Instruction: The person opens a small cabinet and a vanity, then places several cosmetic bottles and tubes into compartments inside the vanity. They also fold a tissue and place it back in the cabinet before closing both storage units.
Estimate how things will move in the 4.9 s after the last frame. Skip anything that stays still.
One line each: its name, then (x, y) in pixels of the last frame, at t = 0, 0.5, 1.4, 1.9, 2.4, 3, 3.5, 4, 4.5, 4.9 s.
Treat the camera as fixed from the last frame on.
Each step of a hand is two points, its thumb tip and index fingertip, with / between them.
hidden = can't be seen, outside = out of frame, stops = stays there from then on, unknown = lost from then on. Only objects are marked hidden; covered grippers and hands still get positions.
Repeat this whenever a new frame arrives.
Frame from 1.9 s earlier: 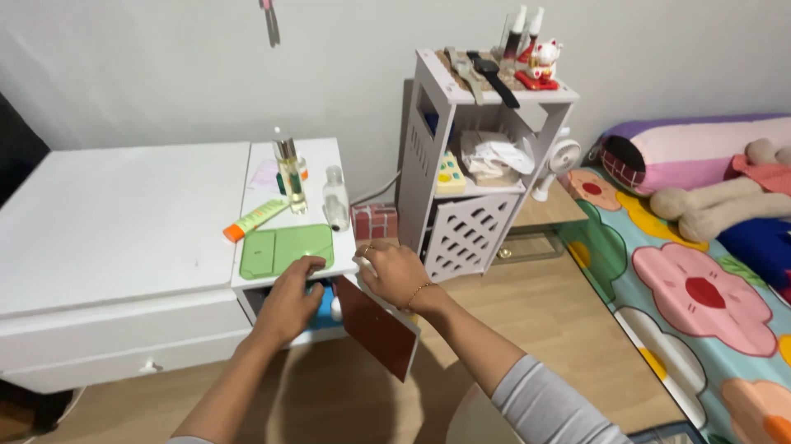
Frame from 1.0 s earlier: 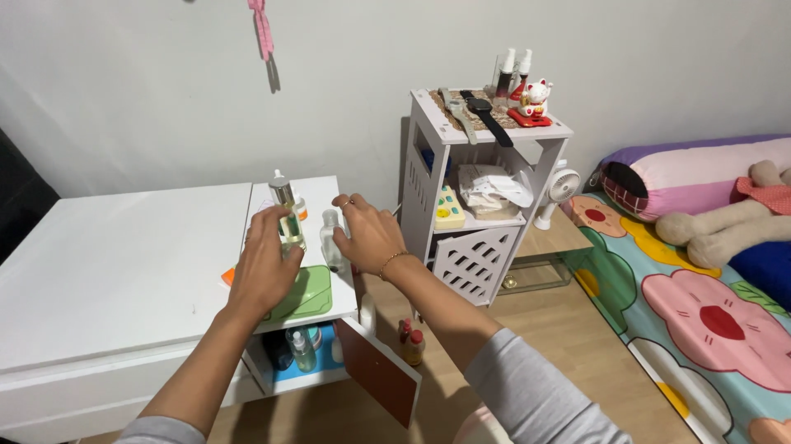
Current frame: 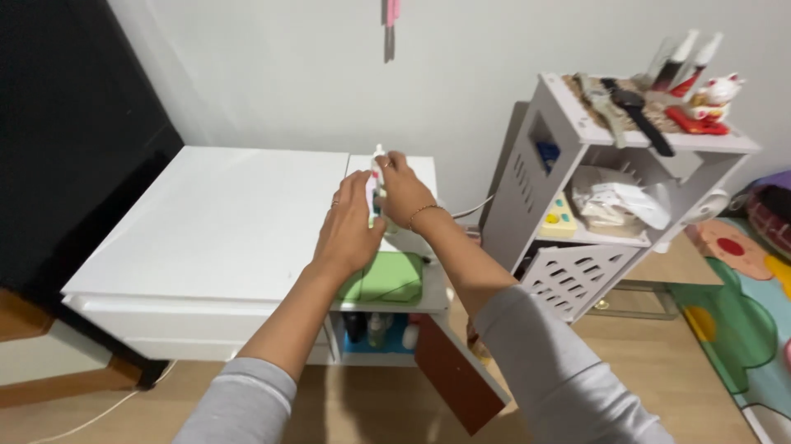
tall yellowish bottle with silver cap: (381, 197) (382, 208) (385, 343) (394, 335) hidden hidden hidden hidden hidden hidden
left hand: (379, 221)/(369, 174) (371, 234)/(360, 185) (394, 374)/(387, 339) (384, 375)/(378, 337) (388, 357)/(390, 324) (385, 364)/(387, 334) (379, 360)/(375, 316) (368, 373)/(366, 328) (364, 364)/(369, 321) (340, 282)/(337, 253)
right hand: (381, 199)/(378, 160) (376, 181)/(386, 144) (388, 345)/(383, 321) (398, 344)/(398, 320) (388, 338)/(386, 311) (380, 320)/(386, 304) (375, 345)/(385, 314) (390, 337)/(392, 317) (370, 354)/(370, 339) (375, 280)/(364, 264)

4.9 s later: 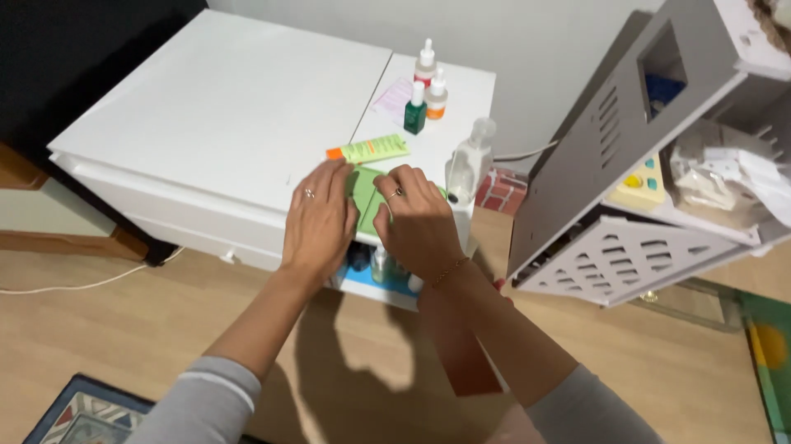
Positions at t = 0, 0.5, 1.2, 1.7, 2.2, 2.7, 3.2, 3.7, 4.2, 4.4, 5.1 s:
clear plastic bottle: (468, 163) (468, 163) (470, 188) (392, 280) (373, 277) (364, 260) (368, 251) (371, 247) (363, 252) (363, 250) (345, 263)
left hand: (350, 201)/(351, 166) (379, 170)/(386, 144) (344, 220)/(356, 199) (347, 286)/(363, 268) (362, 291)/(365, 286) (369, 288)/(359, 265) (369, 297)/(370, 260) (363, 293)/(369, 262) (364, 287)/(365, 267) (368, 295)/(364, 253) (346, 300)/(356, 255)
right hand: (389, 207)/(378, 185) (412, 163)/(413, 153) (481, 173)/(522, 164) (391, 283)/(416, 263) (375, 279)/(396, 265) (360, 267)/(375, 256) (359, 264)/(375, 249) (363, 262)/(380, 242) (367, 265)/(385, 241) (368, 269)/(386, 244) (370, 288)/(386, 259)

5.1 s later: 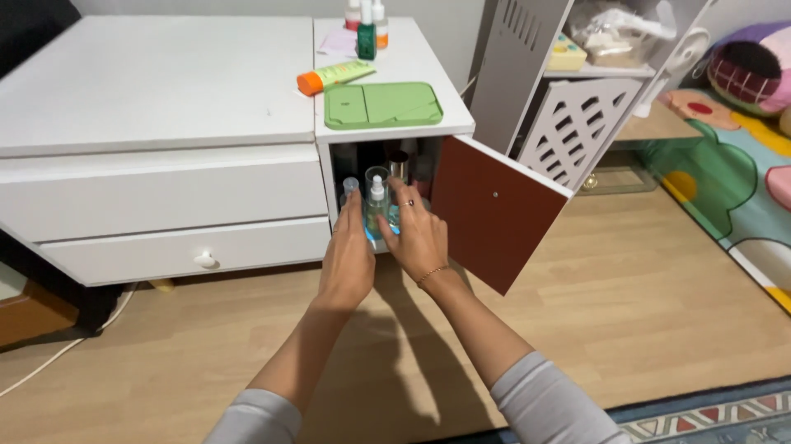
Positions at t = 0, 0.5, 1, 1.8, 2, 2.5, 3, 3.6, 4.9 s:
small white cabinet door with brown inner face: (496, 210) (496, 210) (478, 219) (398, 213) (399, 202) stops
left hand: (359, 245)/(356, 190) (363, 209)/(367, 157) (398, 211)/(401, 162) (359, 199)/(362, 179) (368, 198)/(363, 172) (377, 207)/(364, 163) (375, 209)/(361, 167) (384, 219)/(371, 175) (226, 174)/(204, 132)
right hand: (381, 220)/(389, 179) (413, 190)/(423, 139) (480, 182)/(492, 158) (428, 189)/(415, 162) (427, 193)/(411, 163) (424, 198)/(407, 166) (417, 201)/(400, 168) (412, 211)/(397, 179) (326, 127)/(311, 112)

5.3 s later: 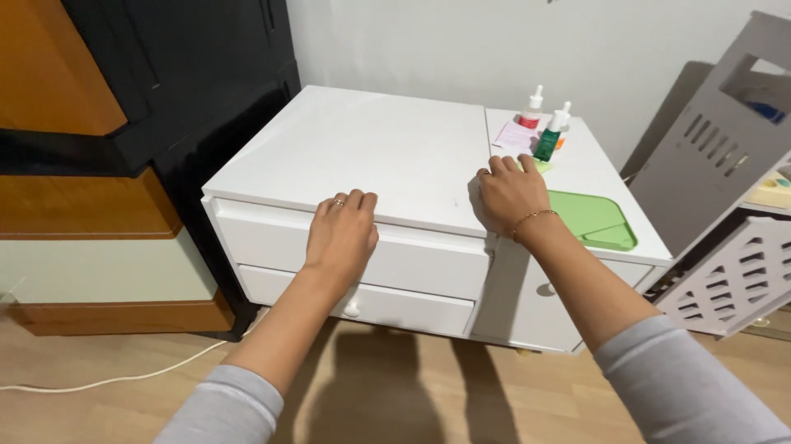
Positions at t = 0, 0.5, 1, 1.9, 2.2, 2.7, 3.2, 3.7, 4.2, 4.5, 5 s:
white vanity lid with mirror: (371, 150) (368, 133) (338, 63) outside outside outside (396, 0) (393, 6) (392, 26) stops
left hand: (368, 227)/(369, 203) (370, 243)/(403, 190) (378, 143)/(407, 95) outside outside outside outside (380, 36)/outside (409, 85)/(423, 51) (412, 108)/(422, 91) (441, 200)/(455, 178)
right hand: (482, 189)/(487, 181) (418, 247)/(423, 238) (433, 169)/(430, 159) outside outside outside outside outside (448, 70)/(468, 24) (448, 147)/(460, 107) (496, 214)/(494, 193)

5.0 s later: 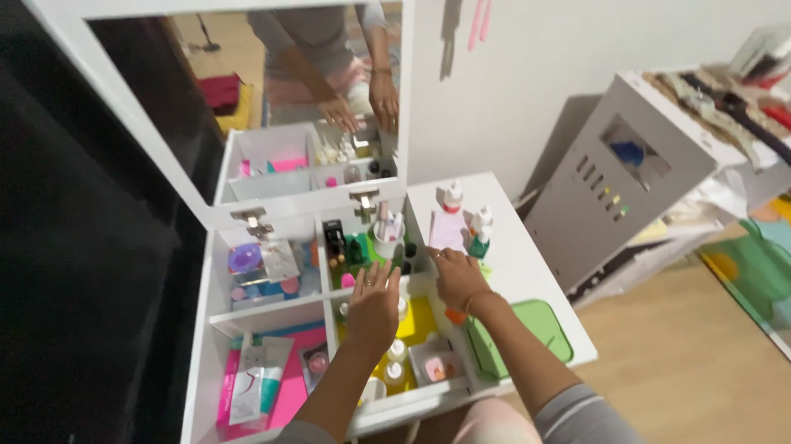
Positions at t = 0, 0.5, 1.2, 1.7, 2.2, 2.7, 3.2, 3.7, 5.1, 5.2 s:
light green tube with orange cap: (460, 308) (473, 288) (410, 315) (290, 350) (275, 369) (282, 392) (289, 381) stops
left hand: (390, 295)/(396, 270) (450, 316)/(444, 289) (389, 318)/(382, 305) (305, 352)/(295, 357) (305, 367)/(285, 370) (298, 347)/(285, 351) (358, 290)/(345, 286) (436, 265)/(420, 251) (416, 312)/(411, 294) (415, 310)/(410, 292)
right hand: (441, 283)/(432, 257) (447, 299)/(444, 296) (423, 284)/(428, 261) (320, 333)/(317, 298) (310, 364)/(301, 341) (305, 343)/(310, 329) (382, 295)/(375, 268) (473, 247)/(490, 231) (424, 294)/(425, 292) (423, 294)/(424, 292)

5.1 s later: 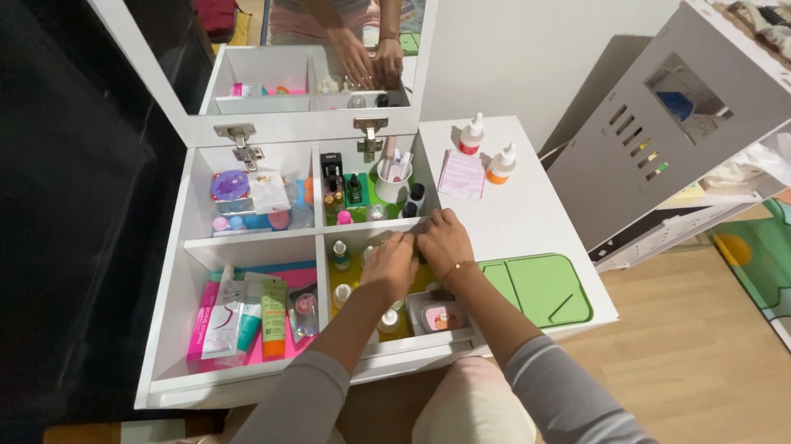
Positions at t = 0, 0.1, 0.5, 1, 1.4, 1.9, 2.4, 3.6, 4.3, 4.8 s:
dark green dropper bottle: hidden hidden (422, 251) (422, 251) (422, 251) (422, 251) hidden (378, 159) (363, 189) (365, 192)
dropper bottle with orange label: (501, 166) (501, 166) (501, 166) (495, 169) (457, 183) (404, 272) (402, 275) (407, 280) stops
left hand: (416, 262)/(412, 244) (415, 260)/(411, 241) (439, 208)/(440, 172) (442, 202)/(450, 168) (416, 205)/(421, 194) (382, 256)/(384, 243) (371, 260)/(374, 250) (344, 203)/(352, 191) stops
right hand: (426, 244)/(427, 243) (425, 244)/(426, 242) (464, 188)/(464, 159) (507, 166)/(504, 156) (474, 169)/(470, 157) (407, 263)/(411, 261) (410, 264)/(407, 263) (385, 154)/(377, 149) (371, 178)/(369, 173) (370, 197)/(366, 188)

